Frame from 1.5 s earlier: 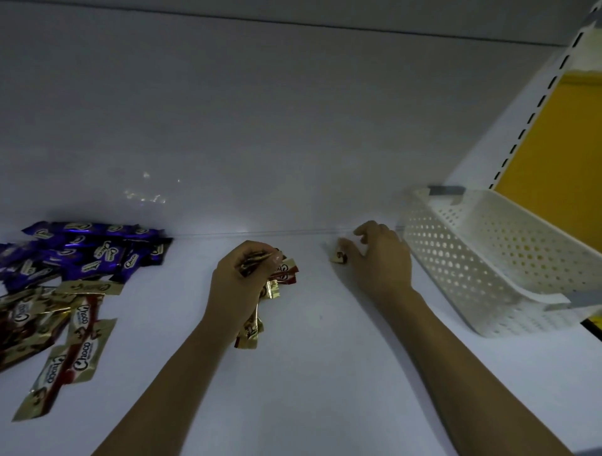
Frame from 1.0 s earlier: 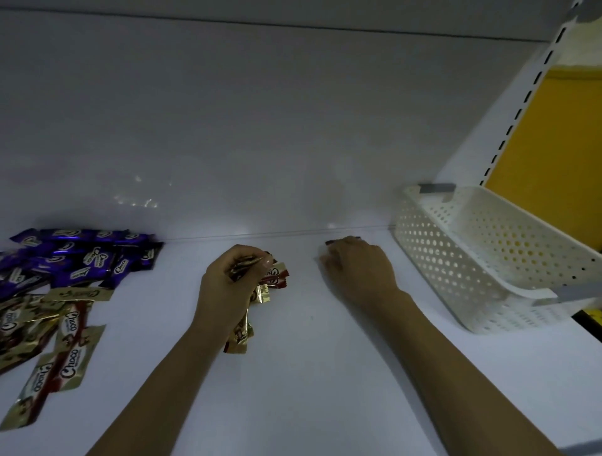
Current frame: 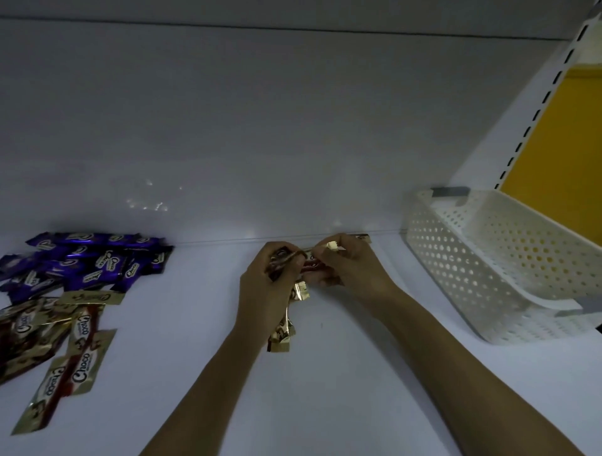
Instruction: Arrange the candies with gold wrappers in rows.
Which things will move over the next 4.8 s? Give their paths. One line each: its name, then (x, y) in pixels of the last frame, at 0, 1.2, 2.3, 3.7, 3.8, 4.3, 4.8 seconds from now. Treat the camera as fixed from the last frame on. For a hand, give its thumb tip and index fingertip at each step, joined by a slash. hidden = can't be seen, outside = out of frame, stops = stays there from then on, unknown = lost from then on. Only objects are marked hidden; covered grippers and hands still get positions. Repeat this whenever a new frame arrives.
gold and red Choco candy: (322, 251) (352, 258) (347, 245) stops
gold and red Choco candy: hidden hidden (362, 253) hidden hidden (351, 249) (351, 249)
gold and red Choco candy: hidden hidden hidden (322, 252) (323, 251) (339, 274) (357, 257)
right hand: (316, 248)/(314, 250) (363, 252)/(355, 238) (365, 245)/(353, 242) (344, 255)/(342, 252) (342, 255)/(339, 251) (346, 268)/(345, 264) (371, 251)/(367, 238)

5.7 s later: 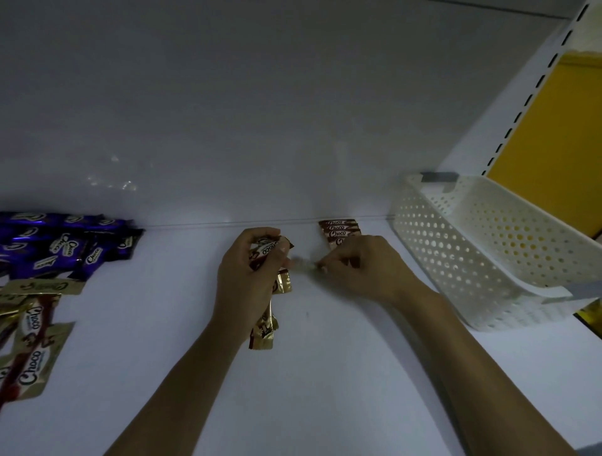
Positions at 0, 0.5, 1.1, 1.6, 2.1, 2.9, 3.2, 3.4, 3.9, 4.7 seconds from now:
bunch of gold-wrapped candies: (269, 280) (269, 282) (271, 282) (285, 295) (284, 293) (274, 286) (275, 286) (275, 287) (275, 287) (276, 299)
gold and red Choco candy: (305, 265) (324, 267) (346, 246) hidden hidden hidden (346, 247) stops
gold and red Choco candy: hidden hidden hidden (302, 261) (313, 242) (329, 267) (352, 259) (356, 254) (356, 263) (352, 257)
left hand: (284, 241)/(281, 234) (282, 242)/(279, 233) (284, 240)/(291, 231) (308, 264)/(315, 224) (302, 267)/(300, 222) (283, 250)/(289, 230) (282, 251)/(287, 231) (282, 252)/(288, 231) (282, 253)/(287, 232) (294, 240)/(307, 244)
right hand: (326, 261)/(320, 267) (327, 263)/(324, 257) (349, 234)/(349, 232) (306, 247)/(299, 249) (327, 233)/(321, 235) (326, 272)/(334, 265) (349, 249)/(351, 245) (369, 247)/(362, 240) (363, 263)/(363, 258) (325, 238)/(322, 238)

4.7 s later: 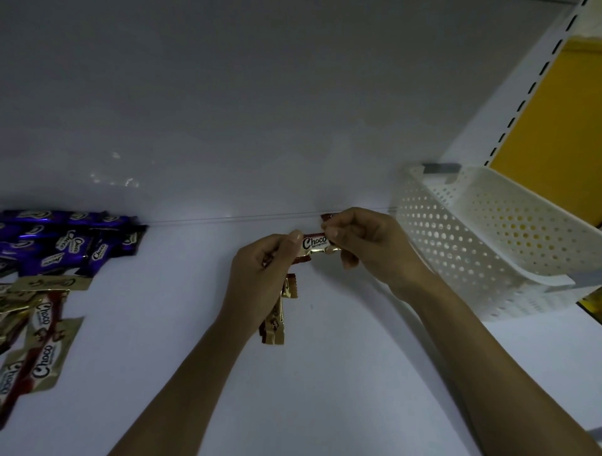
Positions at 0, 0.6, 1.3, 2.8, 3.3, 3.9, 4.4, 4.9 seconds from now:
bunch of gold-wrapped candies: (280, 291) (282, 288) (264, 256) (268, 242) (276, 240) (287, 245) (276, 238) (277, 241)
gold and red Choco candy: (317, 243) (355, 254) (358, 249) stops
gold and red Choco candy: hidden hidden (275, 298) (326, 269) (353, 254) hidden hidden hidden
gold and red Choco candy: hidden hidden hidden hidden hidden (304, 245) (333, 244) (360, 264)
left hand: (297, 234)/(310, 237) (297, 241)/(306, 242) (266, 227)/(277, 227) (283, 236)/(280, 222) (282, 234)/(273, 203) (307, 253)/(297, 244) (290, 237)/(285, 236) (294, 241)/(291, 235)
right hand: (328, 231)/(325, 231) (368, 245)/(361, 248) (262, 312)/(282, 291) (308, 273)/(317, 269) (362, 244)/(353, 238) (312, 244)/(313, 233) (334, 246)/(327, 232) (345, 276)/(341, 266)

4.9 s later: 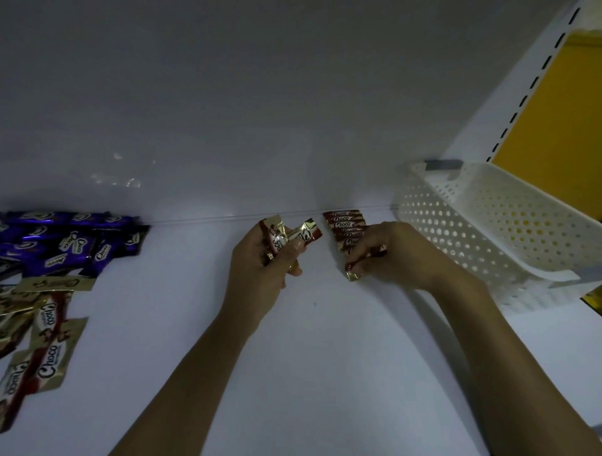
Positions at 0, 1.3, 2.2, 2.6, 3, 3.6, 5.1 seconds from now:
bunch of gold-wrapped candies: (280, 239) (282, 239) (286, 256) hidden hidden hidden hidden
gold and red Choco candy: (304, 234) (373, 269) (370, 271) (370, 271) hidden hidden hidden
gold and red Choco candy: hidden hidden (326, 251) (385, 281) (372, 271) hidden hidden
gold and red Choco candy: hidden hidden hidden (285, 244) (291, 267) (323, 248) (386, 279)
left hand: (297, 239)/(294, 233) (288, 235)/(297, 248) (310, 253)/(309, 241) (289, 246)/(284, 214) (298, 245)/(304, 237) (298, 243)/(293, 247) (254, 261)/(264, 254)
right hand: (348, 274)/(344, 264) (375, 268)/(369, 261) (340, 249)/(334, 240) (395, 272)/(386, 273) (383, 263)/(378, 253) (333, 250)/(330, 239) (307, 287)/(300, 273)

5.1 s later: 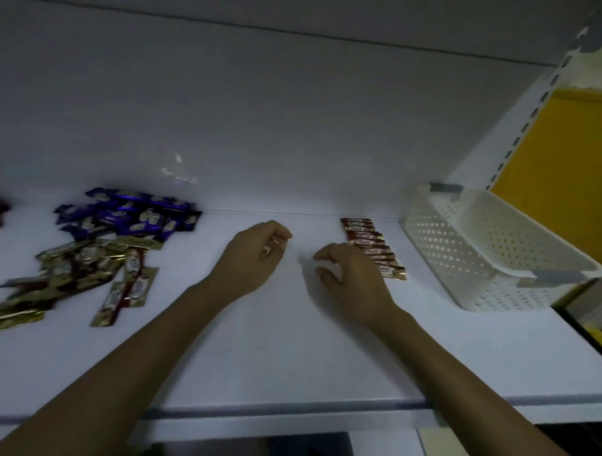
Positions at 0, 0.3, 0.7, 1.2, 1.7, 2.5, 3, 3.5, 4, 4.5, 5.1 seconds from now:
bunch of gold-wrapped candies: (99, 273) (133, 273) (136, 265) (139, 272) (113, 263) (213, 227) (323, 268) (312, 278) (307, 279) (307, 278) (300, 273)
gold and red Choco candy: hidden hidden hidden hidden hidden hidden (352, 241) (393, 312) (383, 276) stops
gold and red Choco candy: hidden hidden hidden hidden hidden hidden hidden (324, 310) (325, 302) (327, 302) (322, 290)
left hand: (281, 241)/(289, 238) (138, 288)/(123, 250) (122, 308)/(93, 232) (132, 292)/(125, 244) (81, 247)/(91, 230) (187, 211)/(184, 199) (327, 255)/(327, 243) (319, 262)/(320, 247) (314, 259)/(316, 244) (313, 258)/(315, 242) (307, 250)/(308, 236)
right hand: (319, 267)/(315, 257) (165, 265)/(163, 254) (120, 258)/(118, 235) (140, 248)/(129, 244) (138, 253)/(124, 247) (186, 199)/(206, 208) (361, 235)/(361, 235) (397, 303)/(387, 286) (389, 269)/(382, 262) (394, 238)/(389, 231) (395, 221)/(387, 218)

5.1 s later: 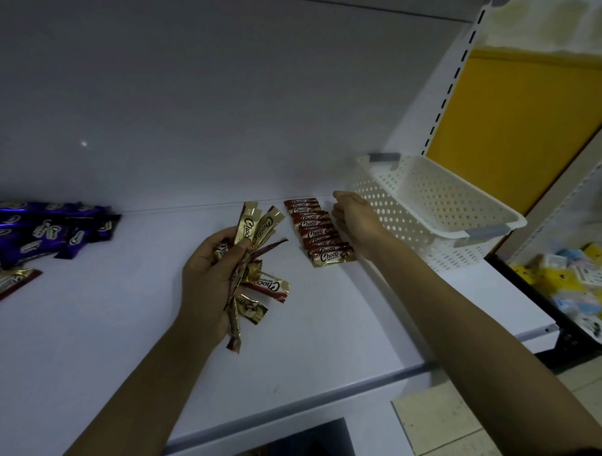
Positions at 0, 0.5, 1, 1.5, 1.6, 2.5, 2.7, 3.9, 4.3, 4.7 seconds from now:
bunch of gold-wrapped candies: (250, 266) (256, 266) (234, 262) (231, 263) (234, 265) (240, 269) (239, 269) (210, 251) (219, 258) (238, 261)
gold and red Choco candy: (268, 284) (272, 286) (250, 286) (308, 300) (317, 296) (318, 310) (345, 301) (334, 269) stops
gold and red Choco candy: hidden hidden hidden hidden hidden hidden hidden (225, 316) (273, 289) (345, 304)
left hand: (246, 243)/(246, 227) (251, 243)/(251, 228) (228, 242)/(228, 227) (225, 246)/(224, 227) (229, 247)/(229, 228) (237, 247)/(240, 230) (237, 248)/(240, 230) (204, 240)/(206, 226) (209, 240)/(215, 225) (234, 245)/(239, 232)
right hand: (339, 198)/(331, 195) (313, 221)/(310, 231) (263, 289)/(259, 288) (320, 290)/(313, 282) (333, 289)/(329, 279) (334, 308)/(296, 298) (334, 304)/(331, 295) (216, 314)/(223, 318) (286, 284)/(281, 294) (351, 297)/(370, 304)

